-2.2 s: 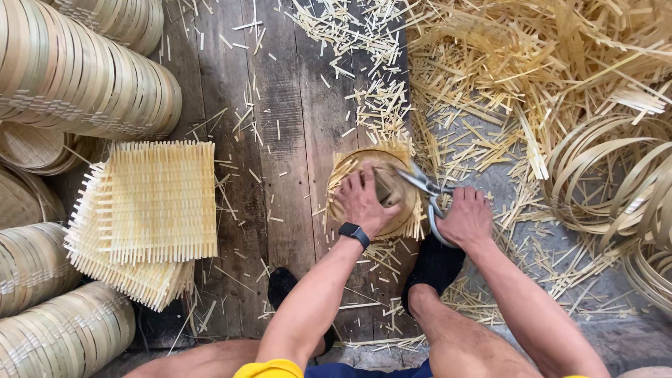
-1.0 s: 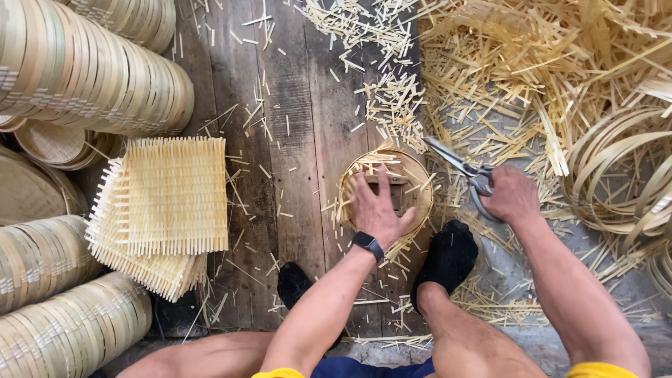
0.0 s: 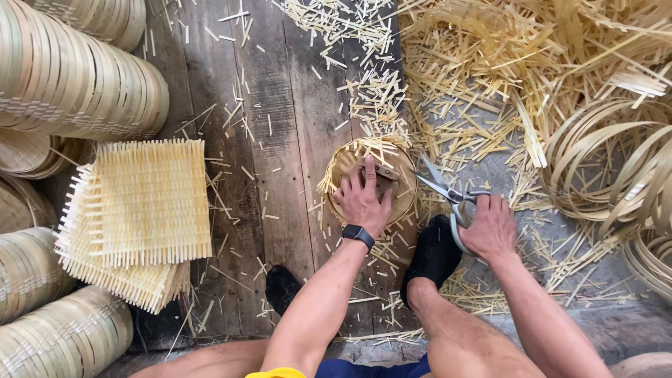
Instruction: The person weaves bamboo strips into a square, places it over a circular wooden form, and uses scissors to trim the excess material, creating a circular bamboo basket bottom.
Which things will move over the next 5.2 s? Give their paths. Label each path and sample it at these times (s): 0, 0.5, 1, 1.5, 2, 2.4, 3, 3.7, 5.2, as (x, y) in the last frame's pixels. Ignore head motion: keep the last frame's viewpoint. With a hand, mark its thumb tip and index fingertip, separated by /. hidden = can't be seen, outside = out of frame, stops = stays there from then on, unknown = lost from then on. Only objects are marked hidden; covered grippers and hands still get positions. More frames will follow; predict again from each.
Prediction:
large metal scissors: (454, 197) (443, 171) (444, 164) (427, 163) (429, 158) (442, 164) (421, 158) (438, 165) (493, 151)
round wooden form with handle: (371, 184) (378, 185) (383, 185) (387, 191) (382, 180) (382, 182) (383, 189) (379, 188) (382, 200)
round woven bamboo tray: (371, 185) (377, 186) (382, 187) (387, 192) (381, 181) (380, 183) (382, 190) (379, 189) (383, 200)
left hand: (389, 191)/(367, 154) (390, 202)/(382, 158) (391, 207)/(399, 164) (374, 212)/(413, 178) (401, 196)/(365, 150) (391, 209)/(381, 153) (377, 223)/(399, 164) (373, 207)/(392, 164) (379, 154)/(372, 151)
right hand: (451, 215)/(478, 200) (464, 178)/(473, 176) (457, 175)/(477, 162) (443, 174)/(466, 160) (443, 171)/(467, 155) (454, 175)/(474, 161) (445, 166)/(458, 158) (462, 170)/(473, 163) (424, 190)/(428, 186)

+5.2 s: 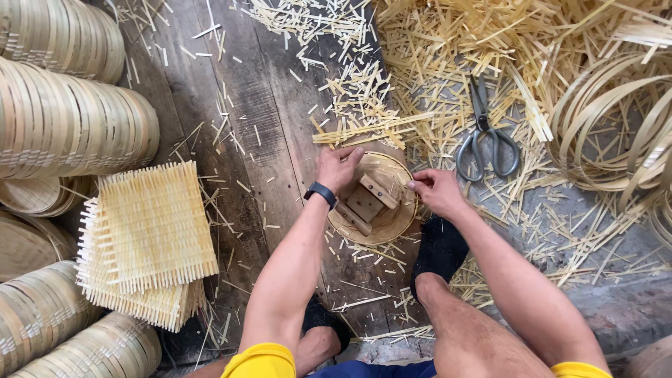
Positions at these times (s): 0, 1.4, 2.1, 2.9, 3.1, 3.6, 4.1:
round wooden form with handle: (371, 198) (367, 199) (358, 189) (378, 187) (381, 191) (404, 202) (412, 218)
round woven bamboo tray: (372, 198) (366, 204) (353, 196) (350, 188) (353, 194) (290, 200) (257, 143)
left hand: (361, 153)/(354, 150) (325, 196)/(323, 194) (332, 219)/(334, 217) (337, 205)/(334, 184) (333, 208)/(334, 185) (251, 212)/(265, 209) (248, 175)/(258, 172)
right hand: (412, 183)/(416, 178) (407, 201)/(414, 198) (393, 209)/(398, 205) (377, 200)/(383, 179) (379, 204)/(383, 188) (431, 208)/(404, 199) (433, 223)/(416, 212)

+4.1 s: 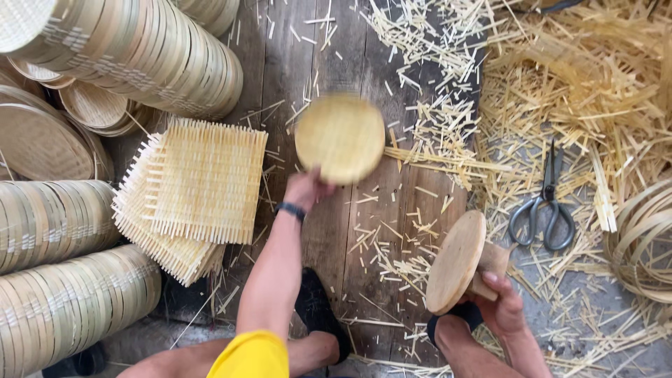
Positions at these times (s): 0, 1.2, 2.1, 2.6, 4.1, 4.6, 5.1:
round wooden form with handle: (462, 262) (402, 207) hidden hidden hidden hidden hidden
round woven bamboo tray: (339, 138) outside stops
square woven bamboo mat: (208, 182) (200, 179) (408, 214) (407, 209) (431, 201) stops
left hand: (316, 164)/(322, 164) (250, 195)/(220, 178) (395, 276)/(399, 257) (358, 211)/(346, 197) (413, 264)/(439, 218) stops
right hand: (491, 275)/(470, 259) (461, 244)/(451, 238) (455, 226)/(458, 221) (456, 225)/(460, 224) outside outside outside

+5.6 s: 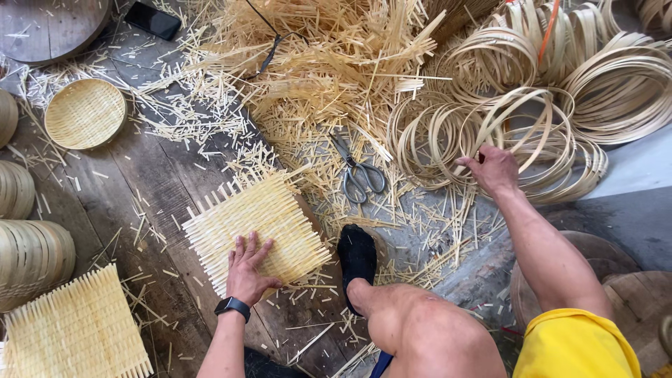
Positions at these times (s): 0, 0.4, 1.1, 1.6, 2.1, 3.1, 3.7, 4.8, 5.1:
square woven bamboo mat: (257, 234) (259, 233) (260, 235) (244, 248) (244, 248) (244, 248) (244, 248) (244, 248) (235, 232)
thin bamboo hoop: (522, 136) (500, 150) (507, 142) (295, 224) (293, 292) (251, 246) (251, 249) (250, 227) (252, 228)
left hand: (283, 285)/(271, 240) (284, 285)/(273, 239) (284, 288)/(273, 241) (279, 239)/(258, 215) (169, 232)/(231, 237) (164, 235)/(180, 250) (180, 244)/(185, 263) (207, 247)/(199, 242) (219, 252)/(207, 245)
right hand: (458, 162)/(475, 161) (468, 171)/(484, 153) (489, 139)/(491, 151) (318, 208)/(308, 199) (227, 254)/(223, 245) (277, 173)/(282, 195) (275, 178)/(299, 199) (284, 201)/(278, 188) (283, 205)/(282, 193)

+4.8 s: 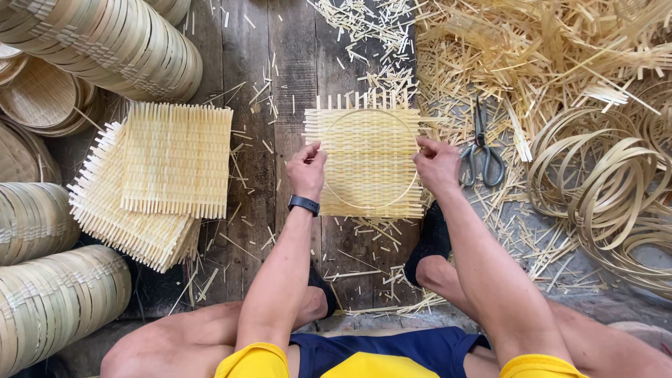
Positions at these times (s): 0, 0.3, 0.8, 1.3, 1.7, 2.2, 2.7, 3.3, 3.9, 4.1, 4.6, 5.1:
square woven bamboo mat: (365, 161) (365, 154) (365, 160) (373, 171) (365, 163) (363, 134) (370, 133) (367, 134) (363, 146) (361, 149) (362, 148) (364, 154)
thin bamboo hoop: (370, 159) (365, 160) (366, 163) (373, 173) (366, 172) (368, 158) (368, 157) (363, 157) (360, 163) stops
left hand: (323, 152)/(319, 144) (323, 163)/(316, 151) (323, 164)/(317, 158) (331, 172)/(325, 168) (325, 171)/(319, 167) (360, 122)/(358, 110) (360, 114)/(359, 113) (359, 114)/(358, 116) (355, 115)/(348, 126) (352, 110)/(345, 121) (333, 115)/(327, 133) (357, 134)/(343, 132)
right hand: (415, 154)/(417, 139) (407, 156)/(413, 145) (408, 158)/(414, 153) (414, 168)/(422, 161) (409, 165)/(416, 160) (342, 202)/(345, 162) (340, 203)/(339, 168) (369, 121)/(371, 113) (381, 116)/(384, 137) (403, 103)/(398, 115) (351, 204)/(345, 156) (354, 199)/(353, 168)

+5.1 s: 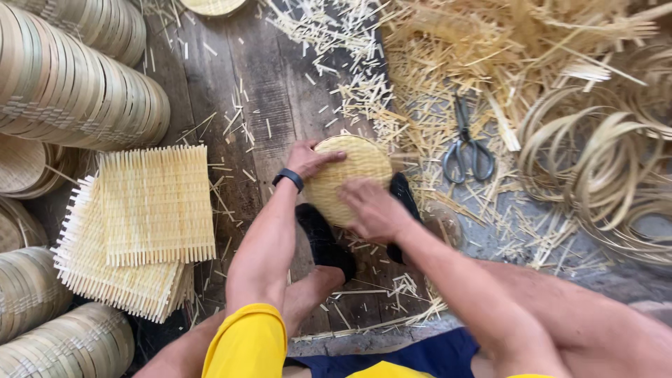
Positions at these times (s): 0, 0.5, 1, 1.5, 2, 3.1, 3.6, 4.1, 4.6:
large metal scissors: (465, 141) (465, 141) (457, 149) (470, 196) (443, 199) (436, 165) (433, 164) (440, 160) (430, 163)
round wooden form with handle: hidden (357, 187) (363, 182) (374, 189) (375, 176) (387, 180) (387, 184) (389, 180) (382, 185)
square woven bamboo mat: (350, 181) (357, 188) (361, 182) (372, 187) (375, 174) (387, 180) (387, 184) (387, 180) (381, 185)
thin bamboo hoop: (350, 181) (357, 190) (363, 184) (374, 190) (375, 177) (387, 182) (387, 186) (389, 182) (382, 187)
left hand: (344, 151)/(330, 149) (358, 232)/(363, 220) (378, 210)/(378, 165) (386, 202)/(394, 173) (400, 181)/(367, 159) (405, 199)/(400, 172) (395, 212)/(401, 187) (409, 202)/(383, 157) (392, 200)/(392, 161)
right hand: (352, 218)/(345, 187) (495, 170)/(501, 166) (451, 179)/(467, 166) (456, 208)/(467, 210) (436, 212)/(452, 197) (447, 171)/(463, 161) (453, 172)/(459, 155) (456, 169)/(462, 156) (450, 173)/(456, 161)

